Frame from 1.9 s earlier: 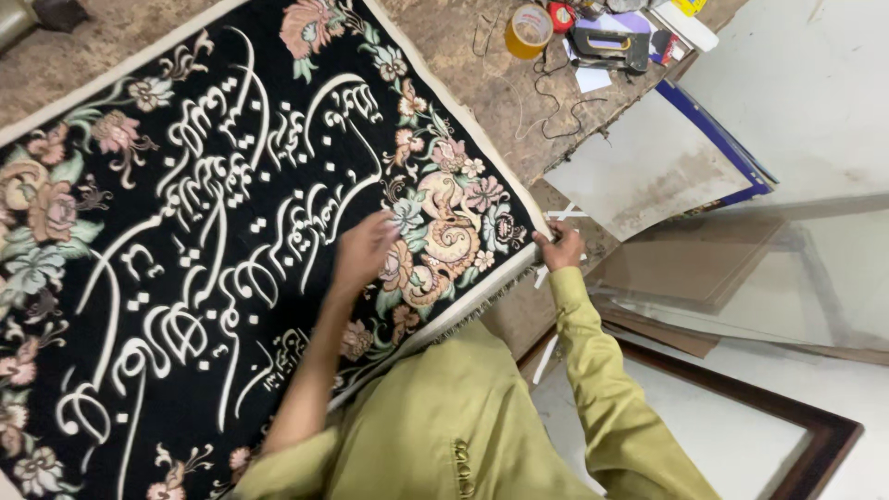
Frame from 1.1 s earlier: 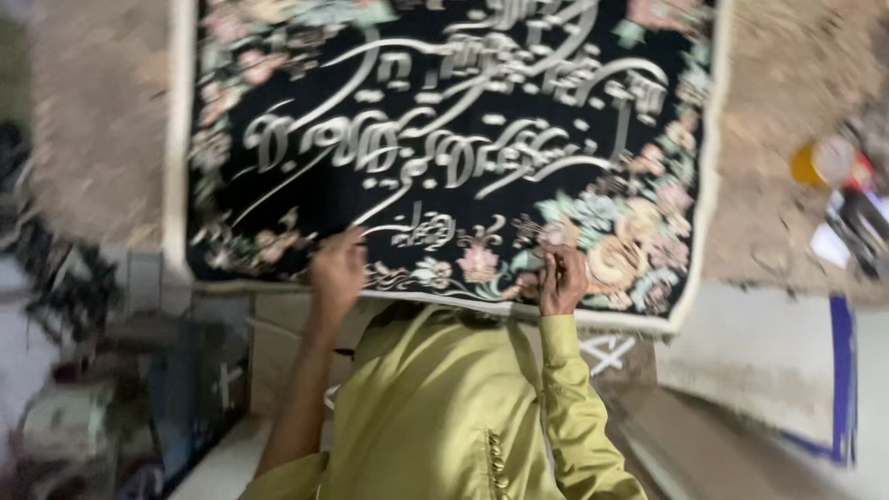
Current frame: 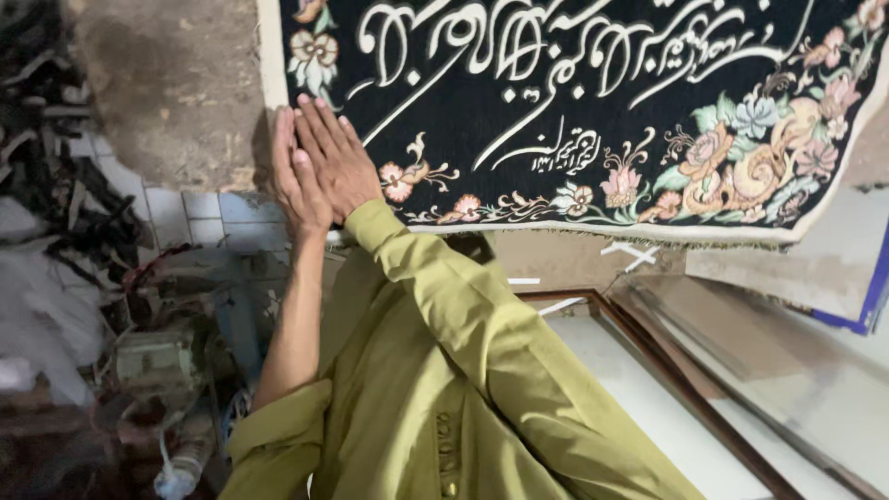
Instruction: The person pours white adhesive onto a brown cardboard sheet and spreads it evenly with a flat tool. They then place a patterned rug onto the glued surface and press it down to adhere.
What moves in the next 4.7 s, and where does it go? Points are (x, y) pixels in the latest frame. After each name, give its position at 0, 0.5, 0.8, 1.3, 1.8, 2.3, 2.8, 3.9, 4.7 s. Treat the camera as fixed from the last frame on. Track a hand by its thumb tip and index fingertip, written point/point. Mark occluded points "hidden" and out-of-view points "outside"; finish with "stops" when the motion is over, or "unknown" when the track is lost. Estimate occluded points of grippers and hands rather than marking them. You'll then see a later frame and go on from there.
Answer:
black floral calligraphy rug: (569, 49) (569, 49) (569, 49) (569, 49) (569, 49) (569, 49) (569, 49) (559, 70) (522, 79)
left hand: (295, 145)/(278, 104) (317, 149)/(312, 122) (313, 150)/(306, 124) (424, 111)/(393, 69) (407, 111)/(372, 70) (405, 111)/(371, 70) (397, 105)/(368, 65) (403, 115)/(372, 74) (399, 106)/(368, 68)
right hand: (298, 155)/(295, 107) (401, 159)/(420, 112) (557, 147)/(592, 116) (495, 165)/(533, 120) (679, 153)/(720, 132) (549, 188)/(583, 147) (656, 188)/(728, 192) (804, 191)/(804, 202) (649, 164)/(681, 149)

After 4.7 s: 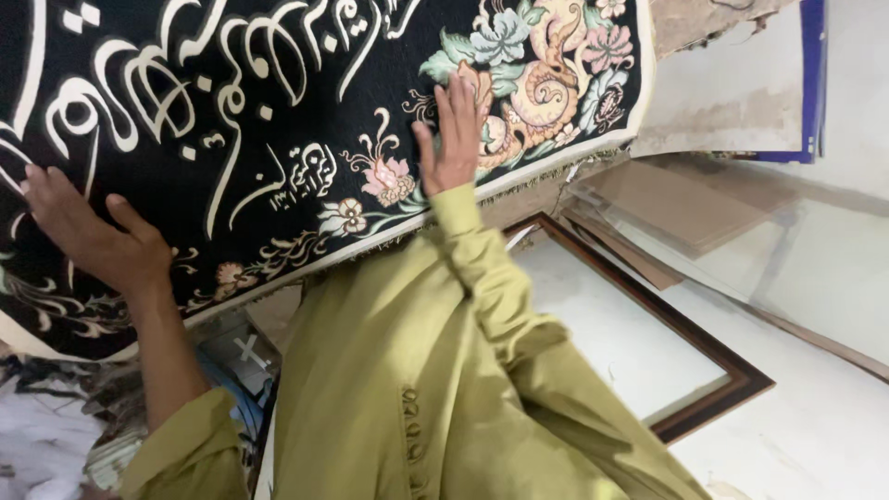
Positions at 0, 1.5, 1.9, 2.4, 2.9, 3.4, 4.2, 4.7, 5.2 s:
left hand: (110, 192)/(53, 168) (109, 201)/(51, 178) (111, 195)/(56, 168) (118, 189)/(62, 164) (101, 193)/(43, 166) (104, 200)/(47, 172) (107, 207)/(60, 177) (98, 212)/(51, 186) (96, 213)/(50, 195)
right hand: (450, 110)/(472, 80) (646, 43)/(654, 51) (553, 46)/(591, 27) (328, 198)/(336, 136) (532, 87)/(573, 47) (443, 129)/(455, 79) (625, 80)/(679, 81) (637, 69)/(642, 77) (642, 70)/(642, 81)

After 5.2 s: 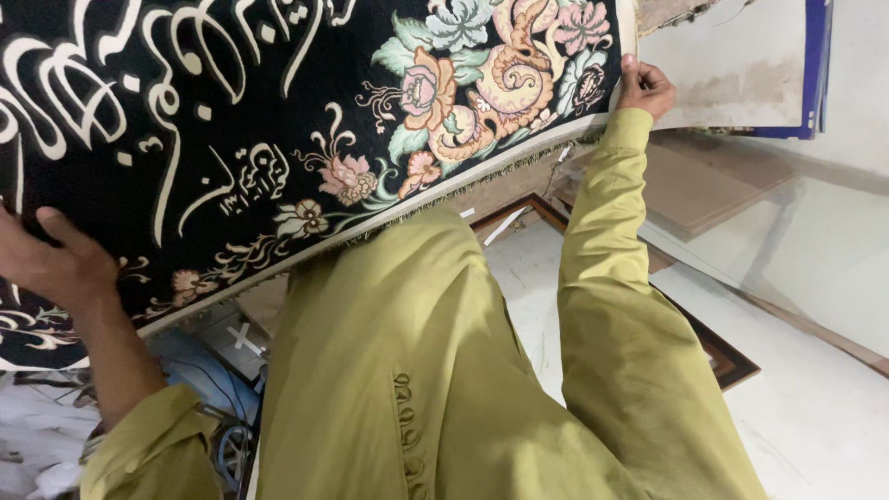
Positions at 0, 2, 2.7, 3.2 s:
black floral calligraphy rug: (222, 83) (192, 27) (174, 9) (174, 9)
right hand: (627, 44)/(628, 56) (622, 46)/(628, 41) (609, 49)/(632, 36) (104, 238)/(62, 186)

